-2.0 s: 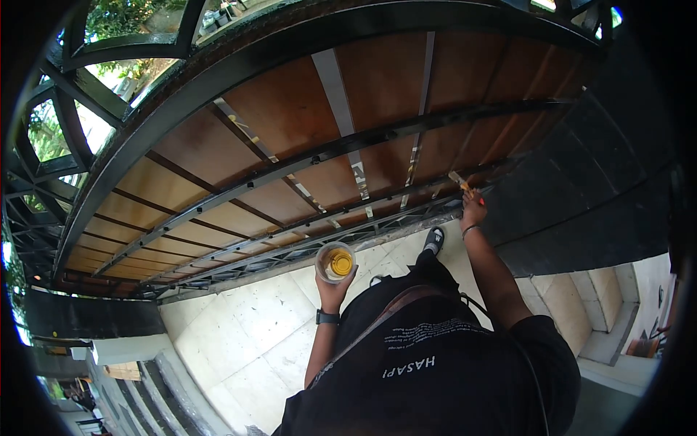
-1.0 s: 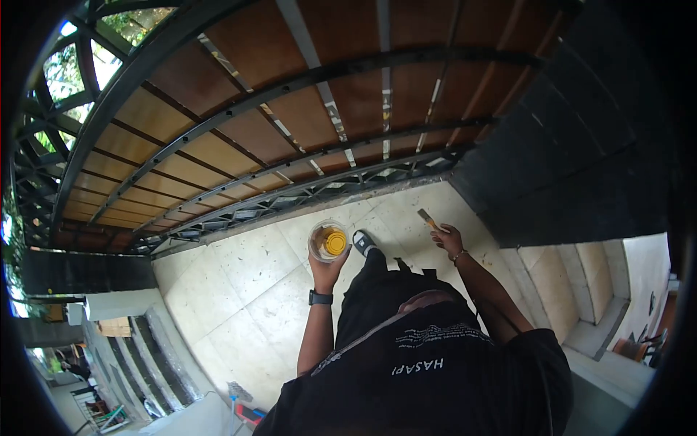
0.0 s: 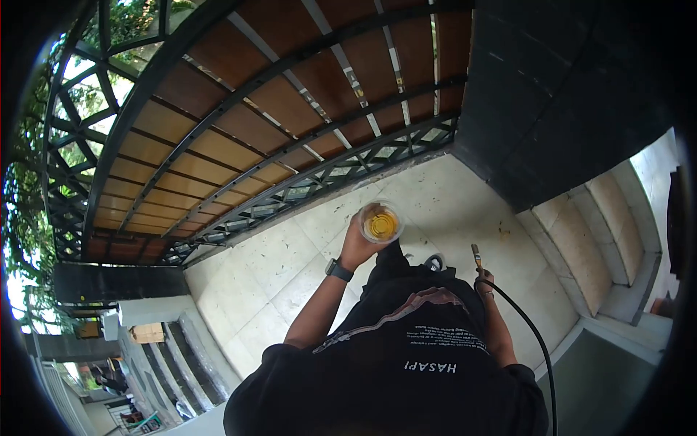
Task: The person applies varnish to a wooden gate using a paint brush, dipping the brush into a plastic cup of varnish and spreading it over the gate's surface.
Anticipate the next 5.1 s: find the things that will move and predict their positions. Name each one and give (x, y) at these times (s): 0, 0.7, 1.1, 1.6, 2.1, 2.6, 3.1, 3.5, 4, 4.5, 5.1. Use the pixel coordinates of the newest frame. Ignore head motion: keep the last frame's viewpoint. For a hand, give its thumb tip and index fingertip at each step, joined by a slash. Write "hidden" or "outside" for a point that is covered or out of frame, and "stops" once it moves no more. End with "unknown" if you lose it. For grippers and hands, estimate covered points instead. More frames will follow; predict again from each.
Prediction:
clear plastic cup of varnish: (380, 222) (378, 223) (388, 219) (397, 225) (397, 230) (396, 234) (391, 222) (382, 183) (318, 110) (302, 97) (302, 98)
paint brush with orange-tipped handle: (479, 266) (456, 176) (439, 221) (419, 230) (411, 243) (408, 250) (438, 209) (435, 172) (359, 48) (316, 35) (280, 50)
left hand: (394, 238)/(380, 204) (387, 242)/(372, 205) (395, 240)/(381, 200) (400, 247)/(392, 204) (398, 249)/(390, 208) (395, 252)/(385, 211) (397, 242)/(381, 203) (394, 201)/(376, 170) (326, 122)/(313, 101) (308, 106)/(301, 88) (308, 107)/(302, 89)
right hand: (479, 265)/(476, 269) (462, 196)/(461, 182) (451, 238)/(451, 216) (428, 245)/(424, 229) (421, 259)/(416, 247) (419, 265)/(414, 251) (466, 198)/(454, 202) (462, 171)/(449, 174) (382, 45)/(375, 44) (322, 42)/(319, 35) (287, 58)/(279, 47)

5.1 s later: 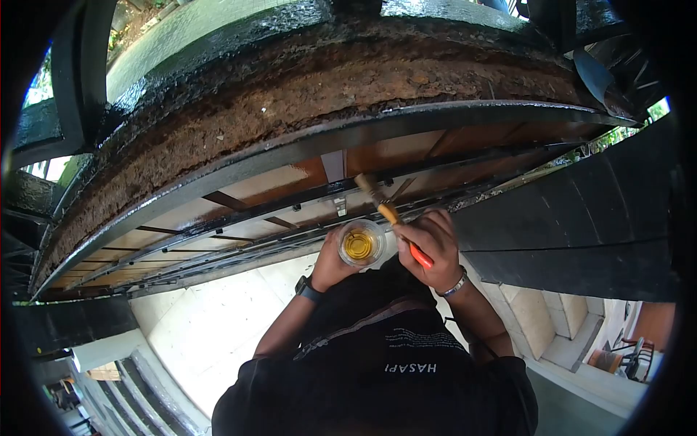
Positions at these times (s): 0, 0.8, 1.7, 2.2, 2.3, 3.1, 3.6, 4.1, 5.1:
clear plastic cup of varnish: (360, 243) (365, 248) (363, 250) (368, 248) (369, 249) (377, 247) (399, 233) (420, 227) (438, 247)
paint brush with orange-tipped handle: (390, 216) (440, 203) (474, 198) (536, 180) (537, 177) (545, 182) (484, 196) (542, 181) (529, 179)
left hand: (371, 264)/(359, 225) (372, 268)/(364, 231) (371, 270)/(363, 234) (377, 267)/(368, 232) (377, 267)/(369, 232) (385, 265)/(378, 231) (408, 254)/(399, 219) (429, 246)/(418, 212) (447, 259)/(435, 232)
right hand: (400, 240)/(399, 224) (441, 224)/(445, 215) (484, 214)/(486, 205) (543, 188)/(541, 181) (536, 186)/(543, 180) (547, 191)/(549, 185) (492, 213)/(490, 206) (542, 192)/(546, 186) (528, 198)/(528, 190)

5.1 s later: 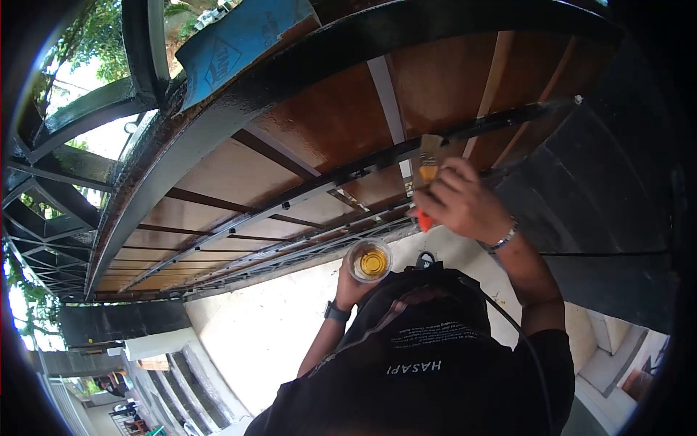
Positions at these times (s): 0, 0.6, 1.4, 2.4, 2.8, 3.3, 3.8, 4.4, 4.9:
clear plastic cup of varnish: (369, 261) (372, 259) (378, 276) (370, 390) (368, 409) (366, 414) (364, 418) (374, 419) (381, 421)
paint brush with orange-tipped handle: (428, 177) (422, 171) (430, 190) (453, 353) (463, 365) (469, 357) (473, 351) (482, 361) (484, 362)
left hand: (382, 273)/(365, 245) (385, 274)/(367, 243) (391, 292)/(372, 261) (383, 396)/(363, 381) (383, 415)/(362, 399) unknown
right hand: (431, 203)/(423, 194) (430, 182)/(432, 172) (424, 210)/(427, 203) (459, 353)/(455, 344) (468, 366)/(463, 358) (493, 365)/(495, 360) (471, 354)/(474, 346) (481, 360)/(483, 355) (482, 360)/(484, 354)

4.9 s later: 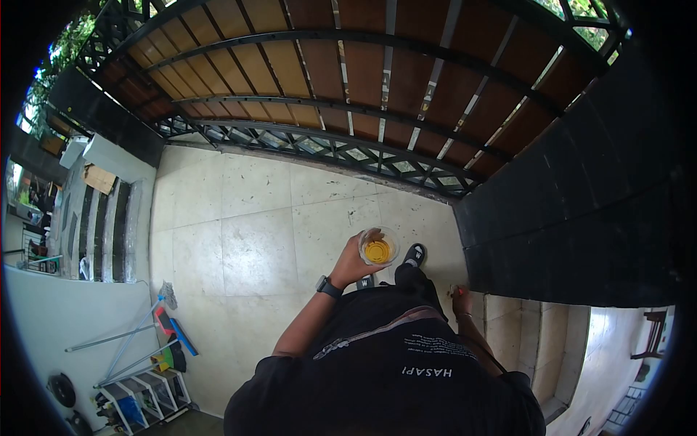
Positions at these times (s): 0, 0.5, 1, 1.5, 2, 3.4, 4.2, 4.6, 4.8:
clear plastic cup of varnish: (378, 246) (364, 253) (349, 248) (345, 253) (346, 247) (363, 247) (345, 211) (304, 171) (279, 158)
paint brush with orange-tipped handle: (454, 292) (449, 290) (451, 279) (448, 267) (453, 276) (452, 285) (446, 277) (418, 213) (404, 184)
left hand: (388, 266)/(378, 229) (375, 270)/(364, 239) (362, 265)/(346, 232) (357, 269)/(342, 237) (359, 264)/(343, 232) (373, 267)/(363, 230) (351, 226)/(344, 197) (312, 182)/(301, 161) (286, 167)/(274, 150)
right hand: (455, 286)/(456, 286) (448, 282)/(448, 283) (448, 276)/(449, 274) (445, 267)/(447, 266) (448, 272)/(449, 274) (449, 282)/(449, 282) (447, 273)/(447, 275) (432, 249)/(434, 250) (403, 184)/(407, 187)

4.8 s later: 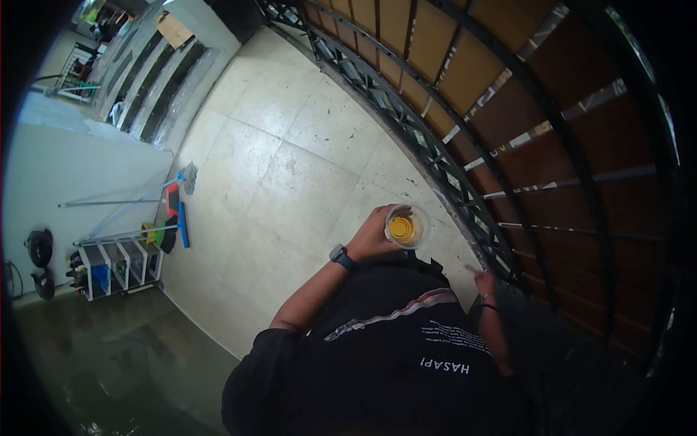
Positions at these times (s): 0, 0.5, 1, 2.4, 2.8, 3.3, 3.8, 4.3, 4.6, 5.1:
clear plastic cup of varnish: (407, 227) (354, 156) (336, 130) (410, 296) (426, 312) (439, 318) (438, 321) (442, 326) (439, 325) (439, 313)
paint brush with orange-tipped handle: (475, 271) (445, 250) (369, 306) (399, 359) (400, 345) (465, 376) (438, 389) (442, 386) (449, 361) (447, 333)
left hand: (408, 246)/(407, 209) (351, 174)/(361, 140) (322, 151)/(348, 121) (395, 314)/(430, 288) (408, 325)/(444, 308) (422, 334)/(455, 310) (423, 335)/(457, 311) (427, 339)/(460, 316) (427, 341)/(459, 315) (430, 334)/(454, 303)
right hand: (475, 272)/(475, 275) (443, 254)/(446, 254) (366, 308)/(365, 310) (397, 359)/(398, 357) (401, 347)/(400, 344) (457, 389)/(463, 382) (434, 400)/(441, 400) (441, 398)/(444, 396) (456, 380)/(451, 368) (453, 353)/(451, 344)

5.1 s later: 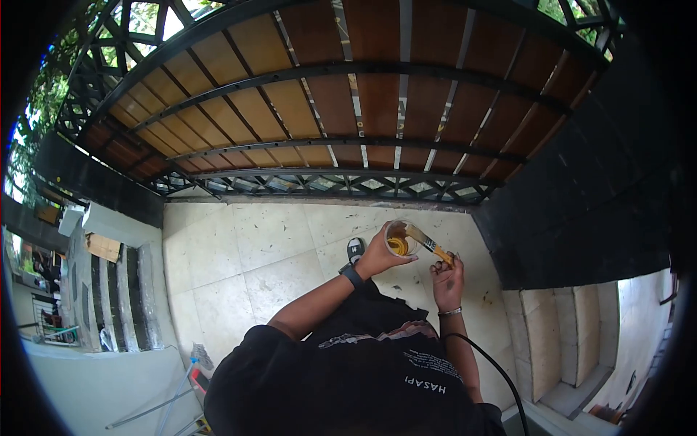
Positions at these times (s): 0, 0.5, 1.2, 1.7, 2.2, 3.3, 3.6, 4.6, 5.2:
clear plastic cup of varnish: (402, 240) (365, 165) (310, 125) (299, 131) (300, 134) (388, 112) (437, 112) (457, 120) (462, 118)
paint brush with orange-tipped handle: (436, 250) (426, 168) (364, 56) (350, 51) (355, 53) (558, 97) (581, 90) (583, 84) (573, 100)
left hand: (415, 259)/(403, 223) (379, 183)/(363, 152) (322, 133)/(310, 116) (312, 135)/(299, 123) (314, 140)/(300, 126) (400, 129)/(394, 104) (447, 130)/(436, 102) (467, 136)/(457, 112) (471, 136)/(463, 110)
right hand: (459, 256)/(449, 253) (442, 182)/(432, 182) (375, 58)/(374, 57) (357, 61)/(354, 56) (366, 59)/(364, 53) (563, 108)/(561, 107) (575, 95)/(582, 95) (577, 84)/(582, 84) (572, 100)/(573, 101)

